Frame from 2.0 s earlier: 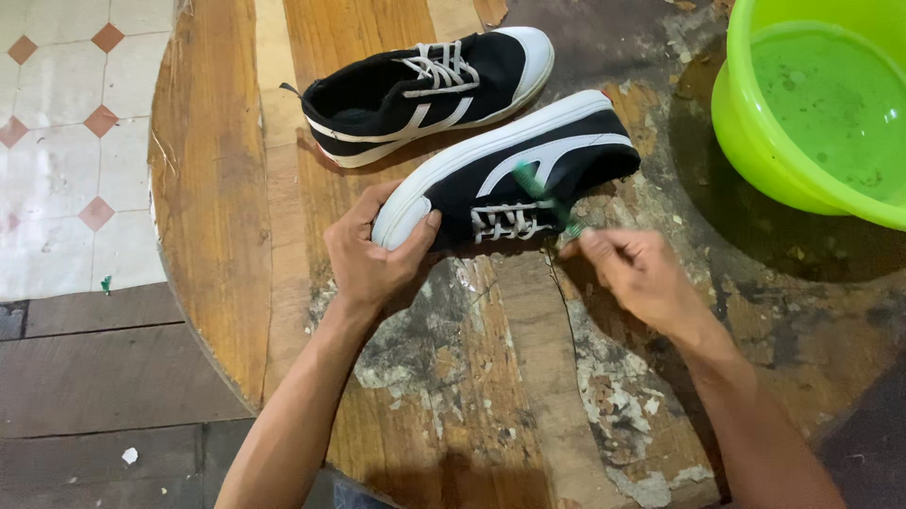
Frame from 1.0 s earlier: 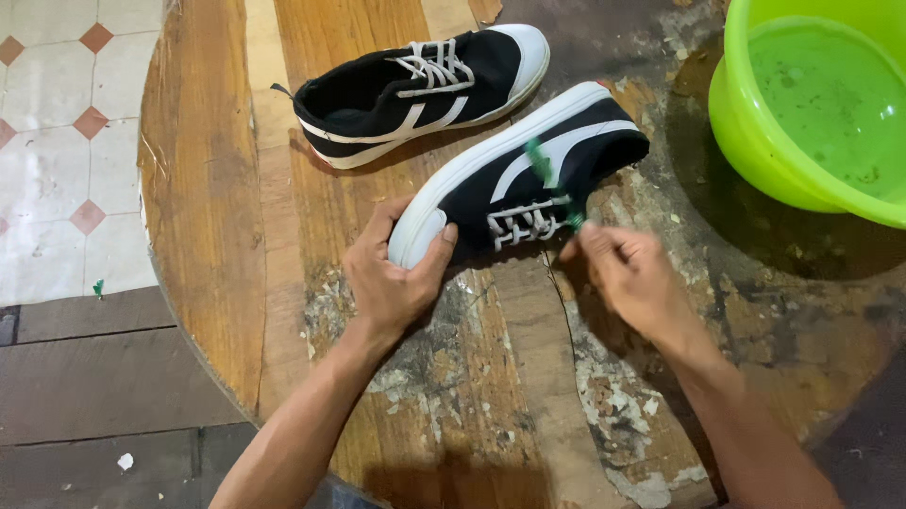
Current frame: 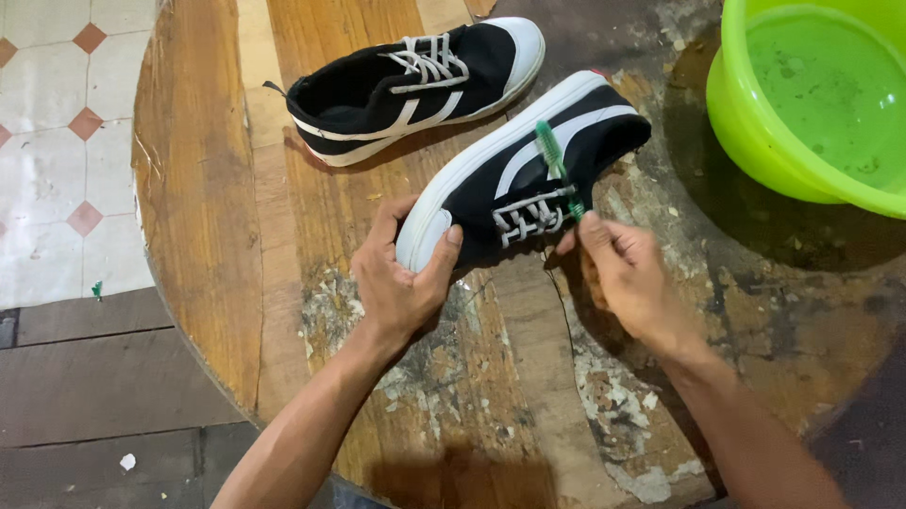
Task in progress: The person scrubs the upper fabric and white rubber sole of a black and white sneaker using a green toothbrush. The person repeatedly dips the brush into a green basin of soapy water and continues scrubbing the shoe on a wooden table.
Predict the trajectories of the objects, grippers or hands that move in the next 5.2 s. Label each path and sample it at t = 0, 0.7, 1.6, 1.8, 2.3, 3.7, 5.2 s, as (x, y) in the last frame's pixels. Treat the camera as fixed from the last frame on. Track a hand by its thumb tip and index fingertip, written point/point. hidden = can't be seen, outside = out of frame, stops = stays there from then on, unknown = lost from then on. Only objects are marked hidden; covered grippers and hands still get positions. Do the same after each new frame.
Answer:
green toothbrush: (569, 192) (525, 226) (521, 220) (531, 214) (511, 231) (514, 229) (562, 193)
left hand: (454, 228)/(424, 205) (462, 243)/(430, 206) (470, 244)/(440, 207) (471, 245)/(439, 208) (473, 249)/(444, 212) (461, 235)/(430, 205) (464, 240)/(430, 208)
right hand: (581, 227)/(556, 261) (546, 242)/(524, 280) (539, 248)/(513, 292) (544, 247)/(516, 287) (530, 257)/(505, 297) (537, 252)/(512, 295) (567, 227)/(542, 272)

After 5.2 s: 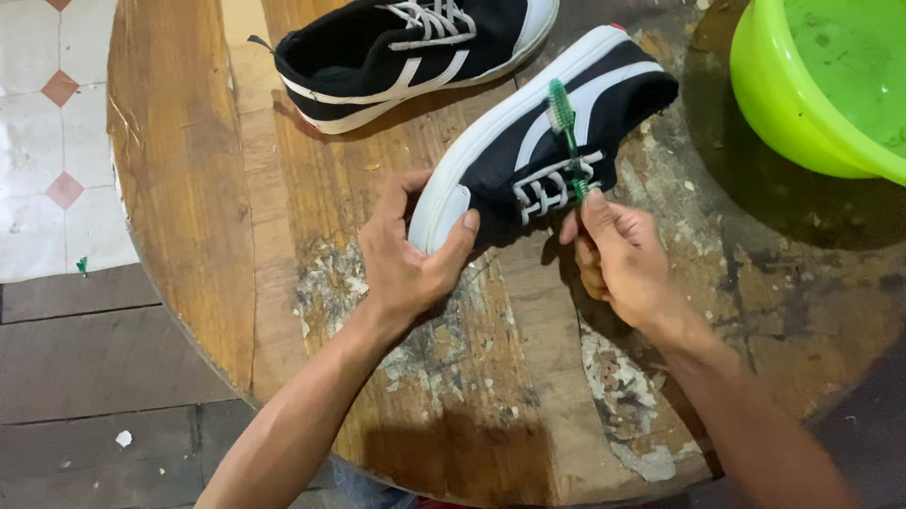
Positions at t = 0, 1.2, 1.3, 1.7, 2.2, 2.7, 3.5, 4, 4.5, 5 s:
black and white sneaker: (541, 137) (526, 143) (525, 143) (530, 151) (534, 149) (513, 140) (517, 141) (518, 140) stops
green toothbrush: (576, 164) (613, 153) (648, 134) (619, 153) (628, 146) (613, 152) (594, 180) (586, 178) (616, 145) (627, 136)
left hand: (472, 214)/(435, 179) (442, 196)/(420, 157) (440, 197)/(418, 157) (442, 200)/(423, 161) (446, 204)/(427, 164) (422, 190)/(400, 146) (435, 184)/(415, 145) (425, 185)/(411, 143) (428, 182)/(411, 145) (429, 179)/(409, 140)
right hand: (581, 201)/(551, 249) (642, 170)/(617, 225) (653, 164)/(626, 217) (648, 167)/(624, 218) (646, 166)/(621, 219) (630, 174)/(616, 221) (634, 193)/(626, 183) (636, 188)/(617, 172) (648, 170)/(634, 152) (654, 170)/(639, 150)

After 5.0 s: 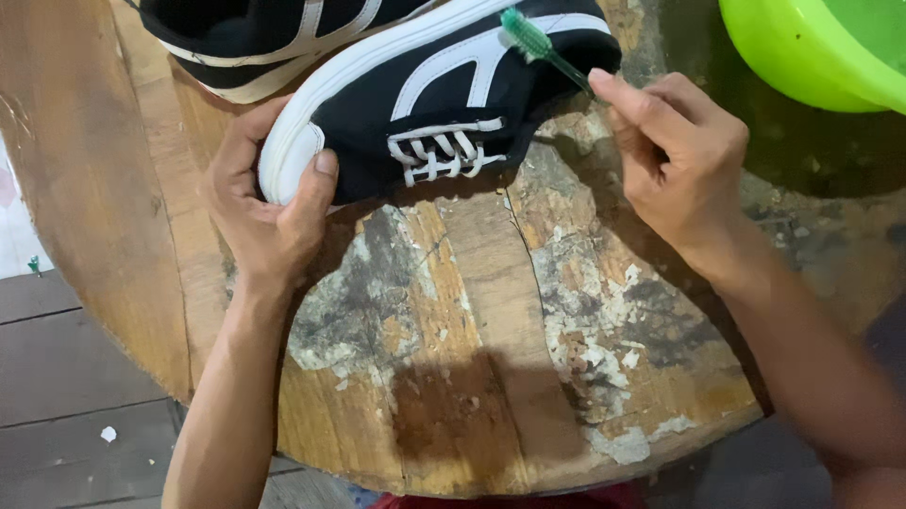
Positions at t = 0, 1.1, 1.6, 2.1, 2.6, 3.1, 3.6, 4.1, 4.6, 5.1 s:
black and white sneaker: (437, 88) (439, 87) (436, 89) (435, 90) (437, 93) (436, 94) (446, 90) (456, 91) stops
green toothbrush: (578, 78) (572, 76) (541, 115) (536, 125) (524, 123) (512, 116) (518, 95) (522, 98) (500, 124) (492, 139)
left hand: (323, 155)/(297, 106) (331, 155)/(302, 108) (324, 150)/(296, 108) (322, 154)/(298, 107) (324, 154)/(299, 109) (328, 158)/(302, 114) (342, 173)/(315, 137) (358, 180)/(327, 146) (358, 195)/(332, 143) (361, 194)/(334, 146)
right hand: (614, 117)/(591, 94) (602, 124)/(587, 94) (584, 137)/(569, 112) (590, 134)/(570, 113) (566, 139)/(552, 112) (550, 146)/(530, 121) (549, 146)/(537, 113) (568, 144)/(537, 117) (552, 155)/(526, 125) (551, 157)/(527, 128)

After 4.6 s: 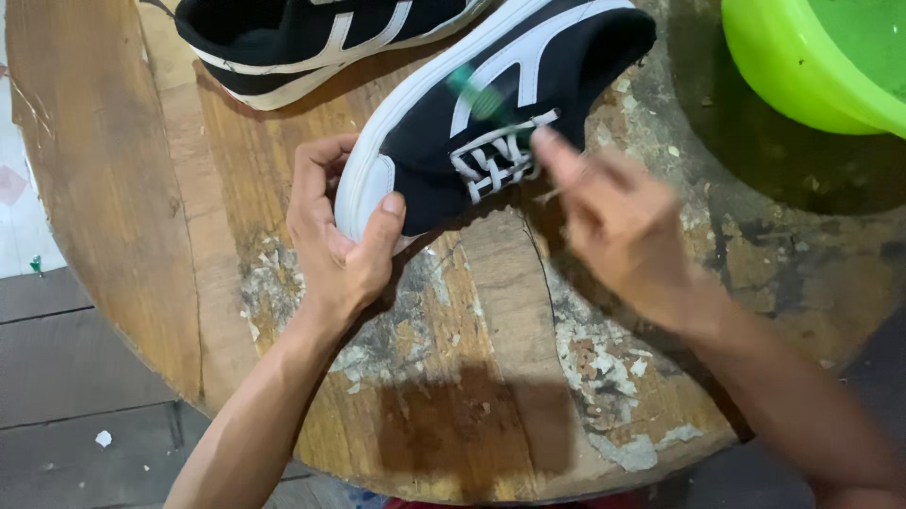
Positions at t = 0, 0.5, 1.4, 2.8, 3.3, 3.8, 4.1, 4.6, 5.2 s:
green toothbrush: (524, 134) (515, 149) (530, 129) (502, 165) (496, 179) (500, 170) (501, 170) (534, 135) (519, 148)
left hand: (395, 197)/(367, 147) (397, 197)/(369, 150) (403, 198)/(372, 153) (427, 217)/(381, 160) stops
right hand: (571, 166)/(550, 136) (571, 168)/(551, 139) (577, 170)/(555, 135) (555, 197)/(526, 167) (548, 203)/(528, 173) (546, 204)/(527, 174) (548, 202)/(531, 167) (568, 183)/(548, 150) (554, 193)/(531, 167)

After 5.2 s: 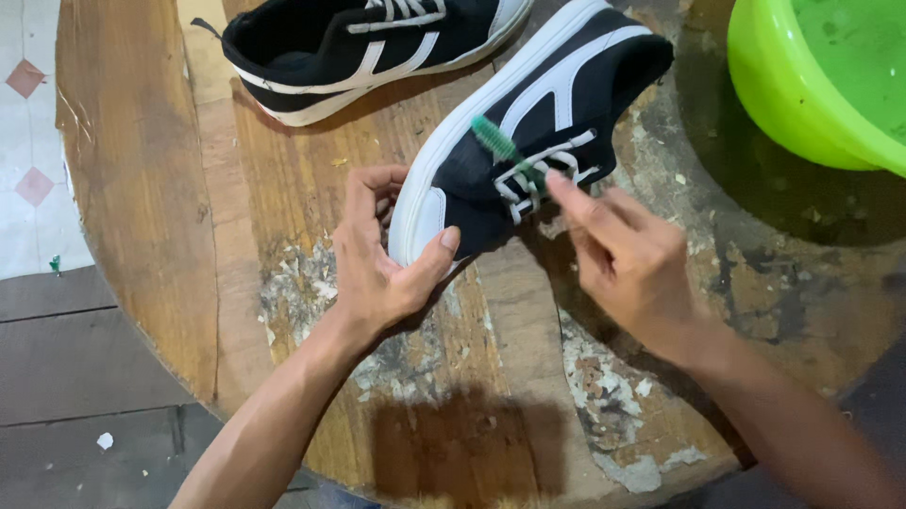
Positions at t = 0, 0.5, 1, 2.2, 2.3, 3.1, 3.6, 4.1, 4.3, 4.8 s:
black and white sneaker: (525, 127) (525, 128) (523, 128) (499, 124) (496, 122) (497, 121) (496, 124) (504, 134) (500, 129) (508, 129)
green toothbrush: (535, 171) (524, 183) (509, 200) (529, 180) (544, 157) (542, 166) (581, 121) (614, 112) (598, 128) (585, 130)
left hand: (449, 232)/(407, 178) (449, 231)/(406, 177) (447, 231)/(408, 176) (419, 226)/(387, 176) (413, 225)/(386, 175) (414, 220)/(384, 173) (414, 213)/(378, 161) (415, 217)/(385, 163) (410, 216)/(381, 166) (416, 209)/(385, 153)
right hand: (566, 214)/(546, 189) (565, 222)/(550, 192) (564, 227)/(547, 194) (580, 208)/(561, 174) (585, 200)/(566, 166) (585, 198)/(575, 159) (604, 169)/(584, 139) (633, 158)/(614, 143) (631, 164)/(616, 138) (639, 145)/(612, 127)

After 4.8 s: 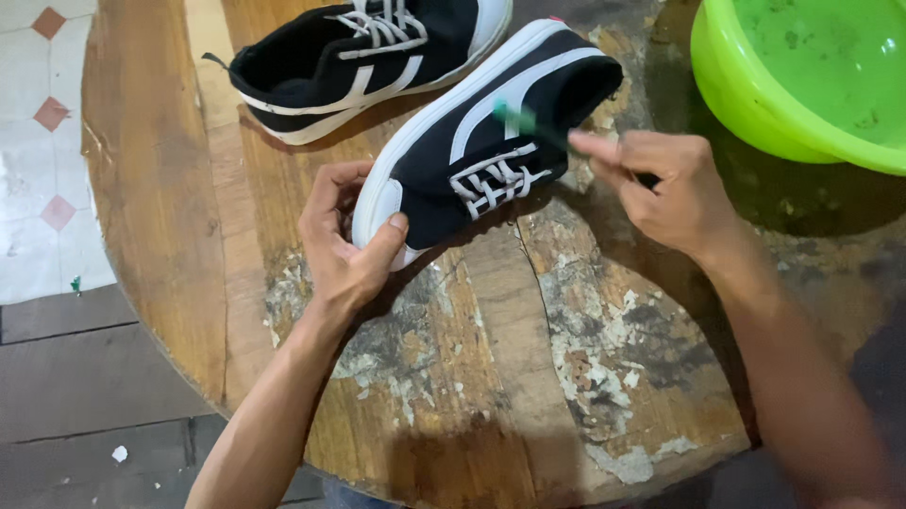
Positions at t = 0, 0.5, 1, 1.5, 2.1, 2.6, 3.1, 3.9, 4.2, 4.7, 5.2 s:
green toothbrush: (558, 137) (571, 113) (583, 113) (553, 159) (562, 152) (588, 122) (584, 128) (577, 142) (583, 131) (568, 147) (565, 149)
right hand: (608, 148)/(581, 133) (603, 149)/(585, 141) (601, 159)/(589, 131) (586, 171)/(566, 148) (591, 175)/(580, 144) (607, 160)/(602, 130) (604, 167)/(595, 134) (601, 174)/(591, 143) (602, 170)/(594, 136) (598, 172)/(585, 144) (599, 167)/(586, 139)

